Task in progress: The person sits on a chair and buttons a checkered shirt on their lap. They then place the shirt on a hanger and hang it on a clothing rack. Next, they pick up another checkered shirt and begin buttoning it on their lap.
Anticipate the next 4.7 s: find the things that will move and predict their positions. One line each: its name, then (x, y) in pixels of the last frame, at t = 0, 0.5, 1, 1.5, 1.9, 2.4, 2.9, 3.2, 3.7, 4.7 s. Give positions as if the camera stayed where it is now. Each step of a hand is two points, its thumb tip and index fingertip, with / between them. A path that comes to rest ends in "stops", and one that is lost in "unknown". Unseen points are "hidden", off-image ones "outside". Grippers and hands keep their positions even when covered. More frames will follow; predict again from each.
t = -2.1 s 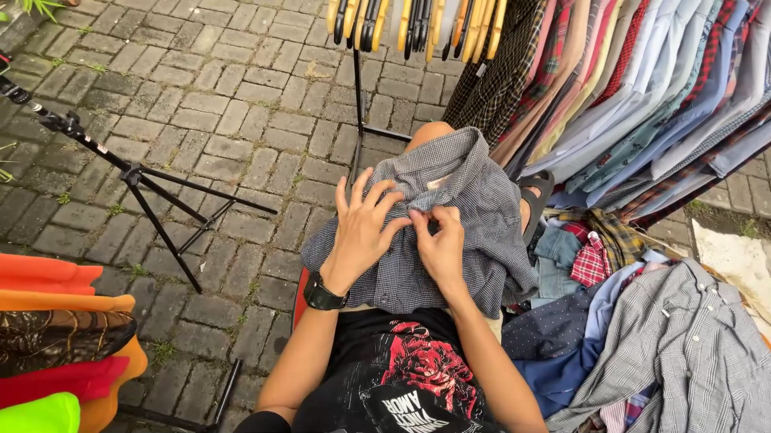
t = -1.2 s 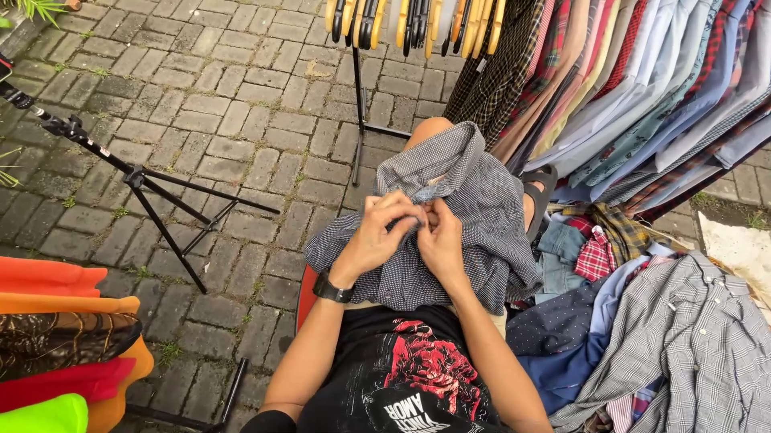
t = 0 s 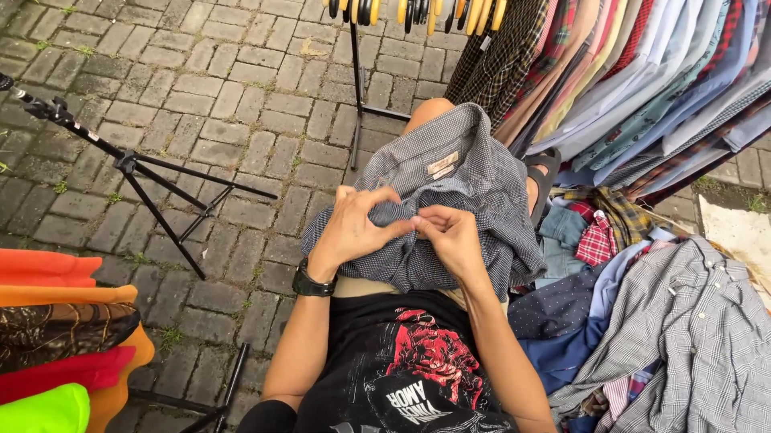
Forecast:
dark gray checkered shirt: (446, 198) (444, 199) (439, 200) (432, 199) (431, 198) (429, 194) (430, 191) (425, 198) stops
left hand: (417, 227)/(399, 208) (406, 216)/(405, 208) (399, 222)/(401, 210) (395, 219)/(392, 204) (393, 217)/(389, 203) (387, 218)/(388, 213) (377, 206)/(384, 196) (379, 205)/(383, 195) (355, 195)/(363, 187) (413, 240)/(416, 236)
right hand: (412, 221)/(414, 214) (414, 218)/(411, 223) (407, 216)/(405, 220) (401, 216)/(400, 214) (401, 212)/(402, 210) (399, 213)/(397, 207) (420, 205)/(416, 214) (376, 244)/(403, 253) (394, 233)/(407, 234) (428, 243)/(429, 238)

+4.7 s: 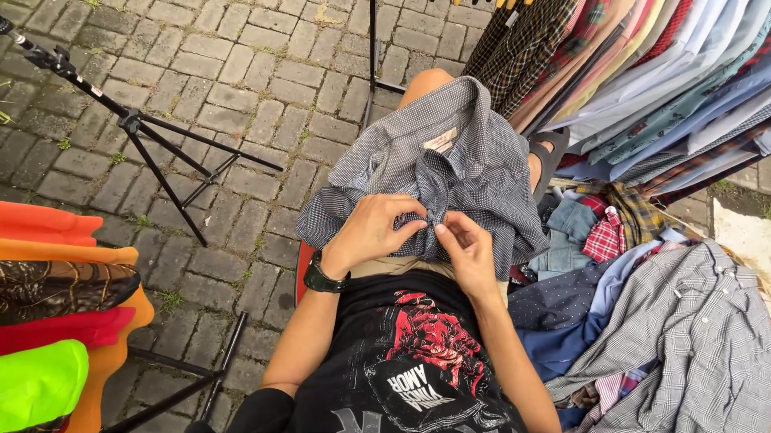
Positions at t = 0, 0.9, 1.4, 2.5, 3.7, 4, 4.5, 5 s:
dark gray checkered shirt: (436, 178) (434, 176) (438, 176) (440, 176) (447, 182) (456, 189) (467, 192) (458, 185)
left hand: (422, 222)/(425, 219) (419, 218)/(432, 211) (406, 211)/(421, 197) (434, 227)/(431, 226) (438, 235)/(445, 234) (432, 233)/(436, 227) (457, 246)/(455, 234) (456, 232)/(456, 242)
right hand: (436, 227)/(437, 222) (454, 212)/(455, 208) (427, 239)/(438, 241) (444, 226)/(452, 218) (460, 219)/(458, 219) (436, 234)/(451, 258) (463, 243)/(471, 234) (504, 232)/(522, 210)

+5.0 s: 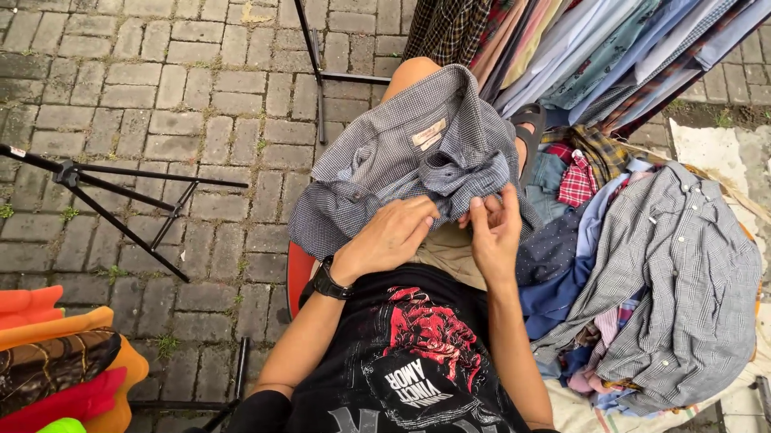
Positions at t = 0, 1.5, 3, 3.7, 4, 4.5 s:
dark gray checkered shirt: (422, 168) (421, 188) (416, 206) (408, 201) (404, 206) (418, 214)
left hand: (430, 217)/(432, 227) (433, 234)/(433, 230) (406, 258)/(407, 253) (316, 159)/(320, 146) (270, 95)/(272, 76) (445, 22)/outside
right hand: (477, 204)/(491, 179) (448, 231)/(445, 230) (499, 233)/(490, 243) (433, 158)/(449, 113) (480, 189)/(446, 184) outside

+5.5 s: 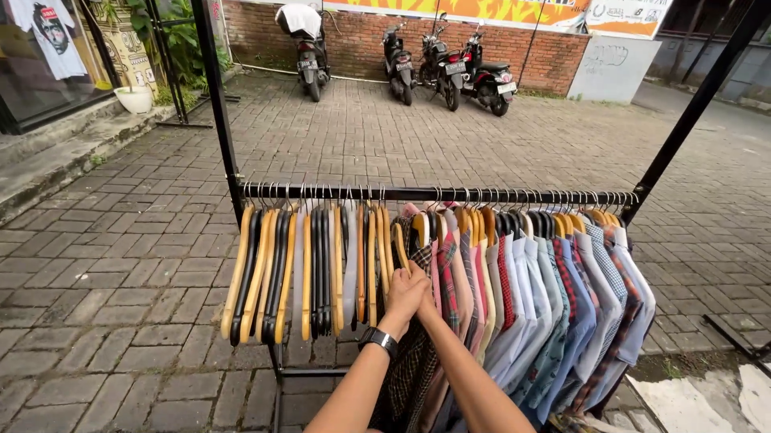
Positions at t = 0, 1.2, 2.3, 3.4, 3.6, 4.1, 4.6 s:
wooden hanger: (401, 247) outside outside outside outside outside outside
left hand: (433, 282)/(403, 269) outside outside outside outside outside outside
right hand: (407, 253)/(418, 231) outside/(511, 407) outside outside outside (448, 431)/(447, 417) outside

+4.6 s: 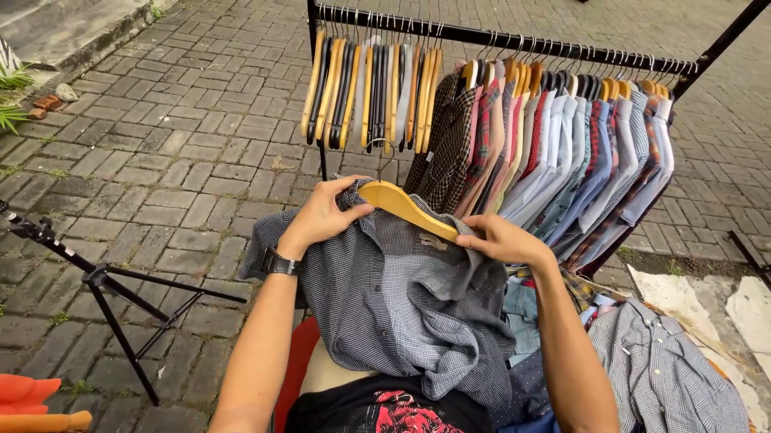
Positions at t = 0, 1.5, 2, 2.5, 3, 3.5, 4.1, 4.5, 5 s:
wooden hanger: (392, 201) (379, 205) (389, 225) (399, 236) (408, 236) (406, 231) (394, 225) (393, 224) (401, 231)
left hand: (371, 208)/(374, 181) (373, 269)/(388, 267) (389, 260)/(378, 258) (390, 266)/(371, 276) (392, 264)/(381, 281) (412, 254)/(383, 239) (396, 238)/(395, 241) (402, 230)/(392, 233) (401, 244)/(391, 238)
right hand: (461, 242)/(455, 236) (425, 199)/(436, 216) (436, 208)/(443, 222) (408, 282)/(426, 293) (407, 289)/(420, 295) (422, 219)/(438, 218) (405, 238)/(403, 233) (396, 239)/(399, 230) (430, 234)/(427, 231)

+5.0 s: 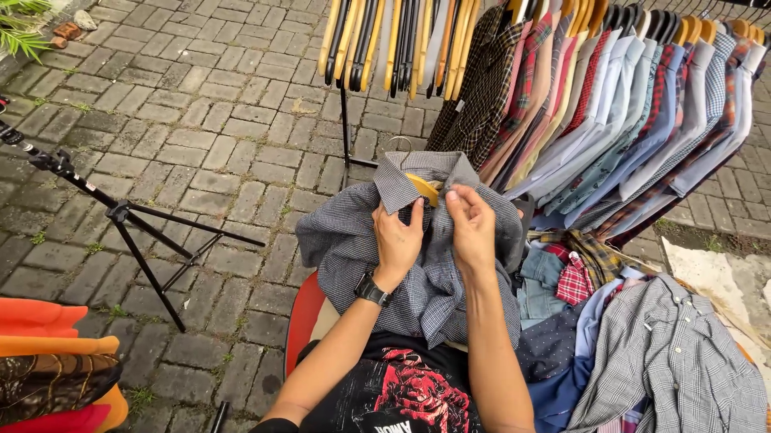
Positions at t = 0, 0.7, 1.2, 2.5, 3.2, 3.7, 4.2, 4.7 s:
left hand: (420, 202)/(410, 194) (421, 204)/(417, 200) (420, 203)/(416, 200) (422, 192)/(417, 199) (420, 202)/(420, 200) (425, 205)/(429, 194) (422, 200)/(425, 198) (429, 200)/(427, 165)
right hand: (454, 192)/(451, 189) (418, 207)/(422, 198) (414, 209)/(419, 203) (422, 204)/(423, 196) (431, 208)/(429, 203) (434, 200)/(436, 202) (431, 205)/(434, 201) (430, 207)/(431, 206)

